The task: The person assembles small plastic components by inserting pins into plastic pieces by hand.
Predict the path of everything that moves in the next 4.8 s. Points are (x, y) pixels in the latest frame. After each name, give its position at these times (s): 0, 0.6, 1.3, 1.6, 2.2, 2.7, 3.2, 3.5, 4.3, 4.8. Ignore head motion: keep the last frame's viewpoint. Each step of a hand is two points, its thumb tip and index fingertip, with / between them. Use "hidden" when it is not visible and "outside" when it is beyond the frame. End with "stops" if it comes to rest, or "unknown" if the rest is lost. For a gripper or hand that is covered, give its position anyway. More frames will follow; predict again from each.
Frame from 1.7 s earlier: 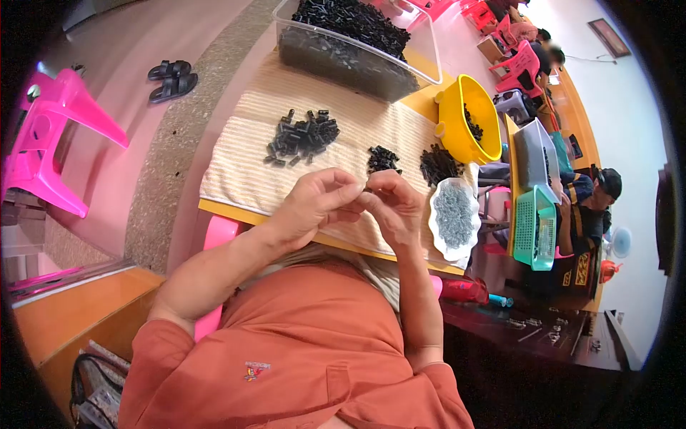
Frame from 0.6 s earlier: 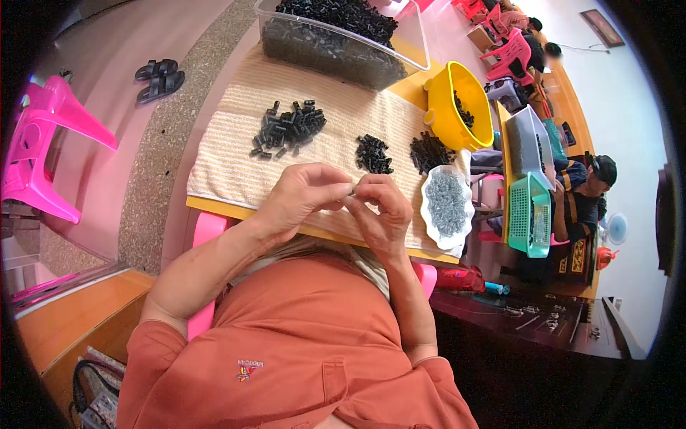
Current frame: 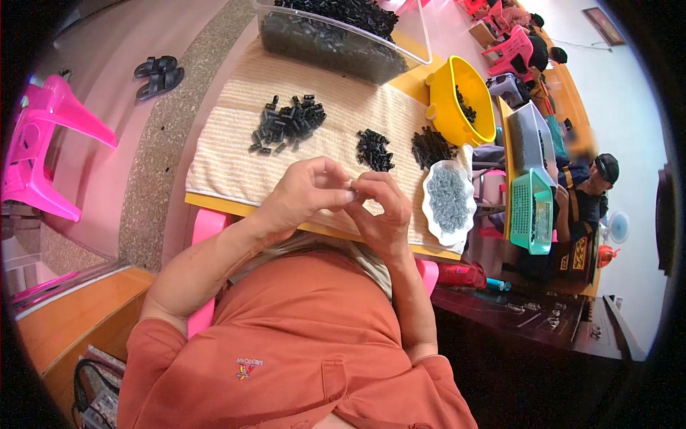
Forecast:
small black plastic housing: (353, 191) hidden hidden hidden hidden hidden hidden hidden (359, 208) (362, 209)
tiny metal spring pin: hidden hidden hidden hidden hidden hidden hidden (426, 205) (362, 207) (368, 203)
left hand: (350, 196)/(347, 182) (348, 190)/(350, 182) (351, 196)/(352, 188) (352, 195)/(353, 188) (352, 196)/(352, 189) (352, 197)/(352, 191) (352, 199)/(353, 192) (354, 204)/(357, 197) (358, 215)/(357, 205) (358, 211)/(361, 205)
right hand: (344, 200)/(354, 184) (393, 205)/(405, 194) (435, 205)/(438, 199) (442, 203)/(446, 195) (448, 202)/(449, 196) (448, 203)/(451, 196) (451, 202)/(454, 197) (428, 200)/(432, 195) (365, 211)/(370, 205) (371, 209)/(375, 204)

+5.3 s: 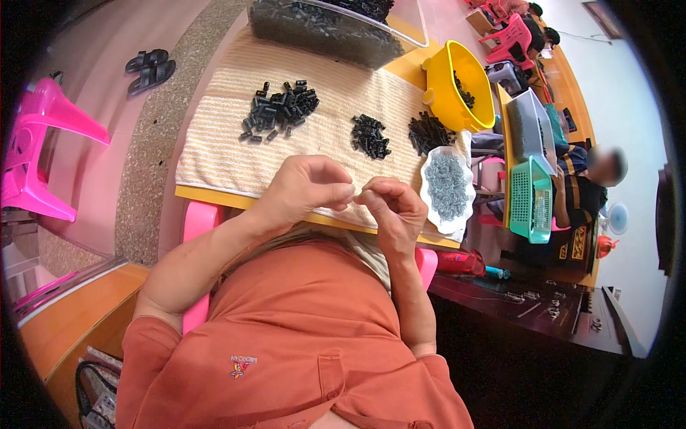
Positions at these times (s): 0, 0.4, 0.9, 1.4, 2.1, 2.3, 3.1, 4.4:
small black plastic insert: hidden hidden hidden hidden (384, 155) (384, 155) (373, 179) (354, 205)
left hand: (350, 191)/(349, 186) (353, 203)/(350, 190) (351, 202)/(348, 195) (351, 196)/(347, 188) (349, 195)/(347, 189) (350, 195)/(346, 189) (347, 193)/(345, 189) (351, 213)/(348, 196)
right hand: (366, 196)/(370, 189) (362, 196)/(367, 191) (359, 201)/(361, 191) (381, 167)/(388, 155) (390, 161)/(389, 147) (387, 162)/(388, 150) (367, 187)/(371, 178) (355, 216)/(355, 207)

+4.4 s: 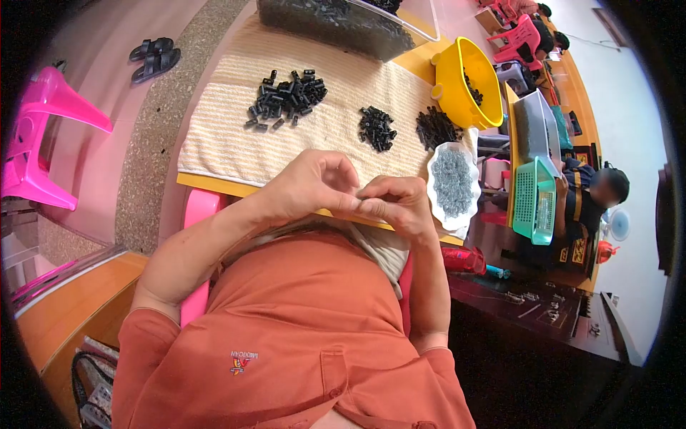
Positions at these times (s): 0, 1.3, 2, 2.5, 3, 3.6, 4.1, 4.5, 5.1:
small black plastic housing: (357, 195) (351, 185) (355, 180) (352, 185) hidden hidden hidden hidden hidden
left hand: (357, 205)/(354, 188) (350, 187)/(348, 172) (354, 184)/(342, 169) (352, 194)/(345, 178) (355, 176)/(349, 169) (308, 134)/(314, 118) (304, 131)/(309, 123) (301, 128)/(305, 124) (314, 136)/(327, 124)
right hand: (361, 209)/(361, 200) (349, 191)/(358, 183) (347, 191)/(368, 169) (350, 199)/(362, 182) (484, 118)/(497, 110) (358, 134)/(362, 121) (367, 171)/(369, 159) (374, 175)/(377, 165) (388, 152)/(393, 143)

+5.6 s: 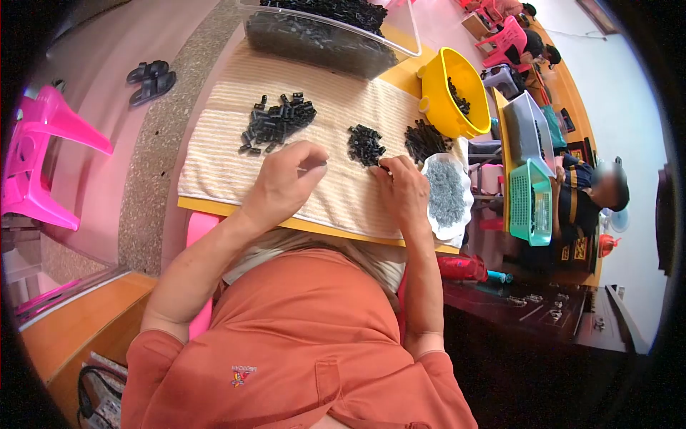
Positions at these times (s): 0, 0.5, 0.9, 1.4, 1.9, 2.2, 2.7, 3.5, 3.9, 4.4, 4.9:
left hand: (321, 169)/(322, 158) (326, 177)/(332, 169) (328, 181)/(335, 172) (331, 183)/(336, 175) (333, 184)/(337, 178) (334, 186)/(338, 179) (335, 188)/(339, 181) stops
right hand: (377, 169)/(384, 164) (419, 192)/(424, 187) (419, 201)/(429, 197) (418, 210)/(428, 210) (422, 215)/(428, 212) (424, 218)/(429, 214) (424, 217)/(433, 211) (419, 216)/(433, 204) (419, 212)/(431, 201) (420, 211)/(434, 201) (428, 227)/(438, 217)

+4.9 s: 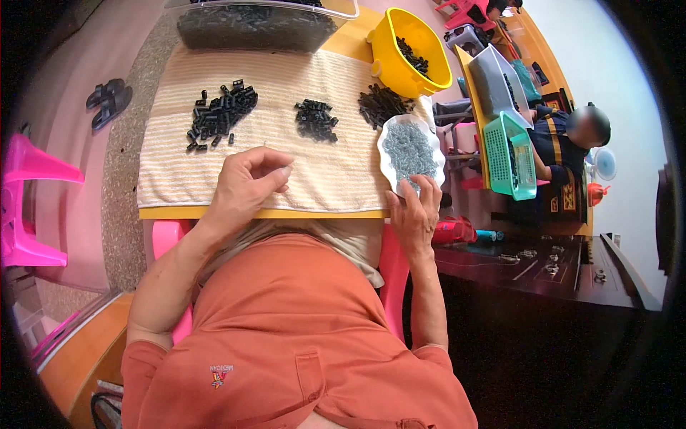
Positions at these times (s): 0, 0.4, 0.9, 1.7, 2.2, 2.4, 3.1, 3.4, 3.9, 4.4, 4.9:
tiny metal spring pin: hidden hidden hidden hidden (359, 168) (335, 170) (300, 175) (299, 180) hidden hidden hidden
left hand: (287, 172)/(292, 163) (287, 172)/(291, 164) (288, 171)/(291, 163) (289, 172)/(291, 164) (288, 171)/(289, 167) (288, 173)/(290, 166) (296, 188)/(295, 175) (296, 194)/(295, 179) (294, 190)/(293, 177) (294, 182)/(293, 178) (293, 181)/(292, 177)
right hand: (396, 194)/(405, 182) (394, 194)/(402, 183) (395, 194)/(401, 188) (397, 192)/(402, 188) (358, 182)/(361, 174) (336, 183)/(340, 176) (303, 181)/(302, 175) (303, 185)/(303, 181) (302, 189)/(301, 182) (334, 143)/(338, 134) (329, 150)/(336, 143)

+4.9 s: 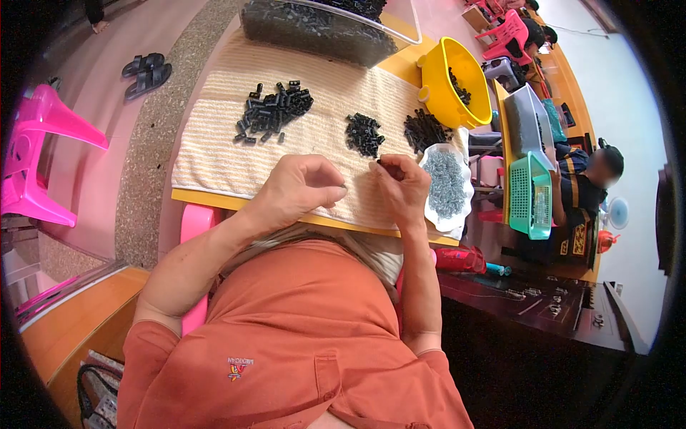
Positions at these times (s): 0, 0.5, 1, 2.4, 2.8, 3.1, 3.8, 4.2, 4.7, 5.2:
small black plastic housing: (344, 187) (344, 185) (341, 186) (345, 194) (340, 201) (342, 189) hidden hidden hidden hidden
small black plastic insert: (379, 162) (359, 176) (347, 187) (349, 196) hidden hidden hidden hidden hidden hidden
left hand: (342, 192)/(341, 187) (339, 191)/(339, 186) (341, 193)/(341, 184) (341, 200)/(341, 181) (339, 206)/(340, 184) (338, 197)/(337, 177) (338, 186)/(332, 166) (335, 188)/(332, 169) (341, 183)/(337, 176) (335, 170)/(331, 168)
right hand: (374, 166)/(381, 161) (363, 179)/(360, 175) (349, 191)/(350, 187) (353, 199)/(349, 194) (346, 203)/(342, 201) (346, 192)/(344, 183) (333, 194)/(345, 177) (335, 190)/(342, 175) (342, 189)/(351, 172) (452, 130)/(468, 119)

